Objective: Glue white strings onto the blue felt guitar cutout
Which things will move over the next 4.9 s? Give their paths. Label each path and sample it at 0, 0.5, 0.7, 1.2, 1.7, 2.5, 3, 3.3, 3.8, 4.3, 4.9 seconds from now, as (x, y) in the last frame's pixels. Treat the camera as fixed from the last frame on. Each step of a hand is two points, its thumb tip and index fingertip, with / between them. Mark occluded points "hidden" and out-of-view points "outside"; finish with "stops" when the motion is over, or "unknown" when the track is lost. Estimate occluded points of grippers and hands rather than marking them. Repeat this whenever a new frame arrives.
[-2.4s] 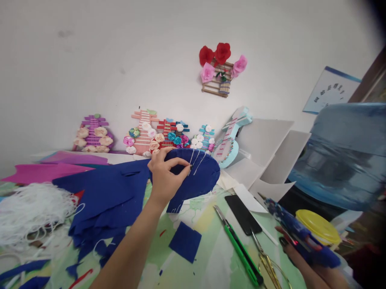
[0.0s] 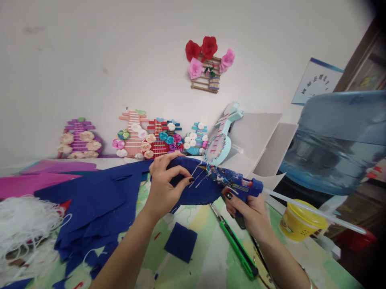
blue hot glue gun: (234, 184) (233, 184) (231, 184) (228, 187) (234, 190) (229, 190) (227, 189) (226, 189) (229, 191) (225, 191) (225, 189)
right hand: (228, 193)/(225, 195) (224, 193)/(222, 201) (224, 194)/(220, 200) (221, 196)/(221, 205) (225, 198)/(225, 208) (221, 200)/(220, 205) (219, 199)/(221, 208) (219, 200)/(221, 211) (220, 201)/(219, 206) (217, 201)/(220, 211) (218, 198)/(219, 207)

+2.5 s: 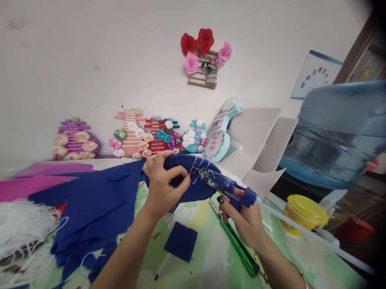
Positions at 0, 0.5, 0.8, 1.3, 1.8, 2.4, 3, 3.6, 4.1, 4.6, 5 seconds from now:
blue hot glue gun: (228, 188) (226, 187) (225, 188) (228, 189) (224, 189) (224, 188) (223, 189) (226, 189) (224, 192) (222, 194) (223, 191)
left hand: (186, 172)/(187, 178) (185, 172)/(185, 179) (185, 172)/(182, 181) (184, 171)/(182, 180) (183, 174)/(182, 180) (181, 175)/(182, 180) (180, 172)/(182, 178) (181, 173)/(181, 180) (181, 175)/(181, 180) stops
right hand: (220, 199)/(219, 204) (218, 198)/(220, 207) (218, 199)/(221, 210) (219, 200)/(218, 205) (216, 200)/(219, 210) (217, 197)/(218, 206) (215, 200)/(218, 210) (218, 200)/(220, 210) (218, 204)/(220, 212) (216, 205)/(219, 211) (216, 202)/(218, 209)

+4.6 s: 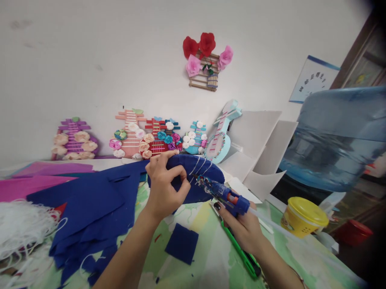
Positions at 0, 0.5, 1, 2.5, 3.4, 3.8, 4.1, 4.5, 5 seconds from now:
blue hot glue gun: (224, 196) (225, 193) (227, 193) (225, 206) (227, 192) (223, 196) (223, 200) (221, 199) (243, 238)
left hand: (183, 177)/(185, 182) (182, 179)/(183, 183) (183, 178)/(183, 183) (180, 177)/(180, 181) (182, 178)/(181, 182) (181, 178)/(181, 182) (181, 178)/(181, 182) (180, 178)/(180, 182) (176, 176)/(172, 177)
right hand: (218, 207)/(221, 213) (218, 204)/(220, 211) (220, 205)/(220, 211) (218, 215)/(222, 221) (219, 204)/(217, 210) (217, 207)/(216, 213) (217, 209)/(219, 219) (216, 209)/(220, 217) (238, 246)/(237, 238)

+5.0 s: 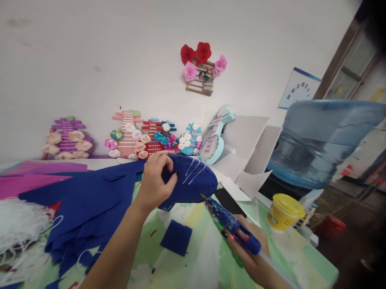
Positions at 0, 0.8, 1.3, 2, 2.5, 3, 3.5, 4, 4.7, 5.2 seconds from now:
blue felt guitar cutout with white strings: (186, 179) (179, 208) (180, 219) (181, 192) (173, 197) (182, 189) (189, 187) (174, 198) stops
blue hot glue gun: (232, 225) (262, 227) (270, 240) stops
left hand: (174, 172)/(170, 173) (163, 212)/(162, 202) (153, 257)/(170, 258) (152, 233)/(137, 209) (178, 251)/(168, 228) (161, 240)/(154, 228) (101, 218)/(93, 215) (159, 230)/(132, 203) (166, 241)/(152, 218) (163, 241)/(160, 241)
right hand: (227, 232)/(227, 226) (279, 243)/(271, 230) (216, 220)/(211, 218) (203, 209)/(204, 204) (200, 215)/(199, 208) (206, 211)/(206, 205) (209, 207)/(210, 202) (199, 216)/(200, 208) stops

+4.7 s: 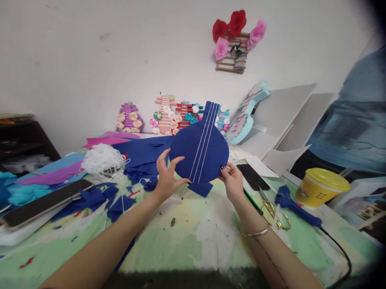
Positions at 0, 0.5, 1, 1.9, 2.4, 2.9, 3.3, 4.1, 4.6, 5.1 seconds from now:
left hand: (192, 177)/(183, 158) (190, 177)/(188, 177) (187, 174)/(186, 177) (182, 167)/(168, 163) (171, 162)/(162, 152) unknown

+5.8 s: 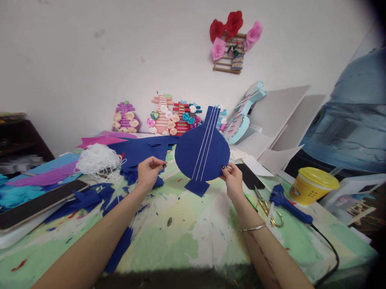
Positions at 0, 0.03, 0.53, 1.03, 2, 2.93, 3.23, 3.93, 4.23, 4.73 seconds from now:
blue felt guitar cutout with white strings: (202, 151) (203, 151) (210, 148) (220, 145) (234, 141) (232, 144) (215, 155) (206, 159) (213, 156) (210, 155)
loose piece of white string: hidden hidden hidden hidden hidden (175, 137) (162, 149) (167, 145) (164, 152) (144, 148)
left hand: (166, 165)/(163, 164) (167, 166)/(164, 165) (173, 174)/(175, 174) (151, 159)/(150, 156) (191, 162)/(190, 163) (162, 118)/(163, 117) (158, 118)/(159, 118) (154, 110)/(154, 111) (144, 96)/(143, 95) (164, 120)/(165, 117)
right hand: (221, 165)/(223, 164) (222, 165)/(224, 164) (227, 163)/(229, 164) (234, 163)/(236, 162) (246, 162)/(248, 161) (243, 163)/(246, 163) (234, 168)/(235, 166) (228, 170)/(228, 166) stops

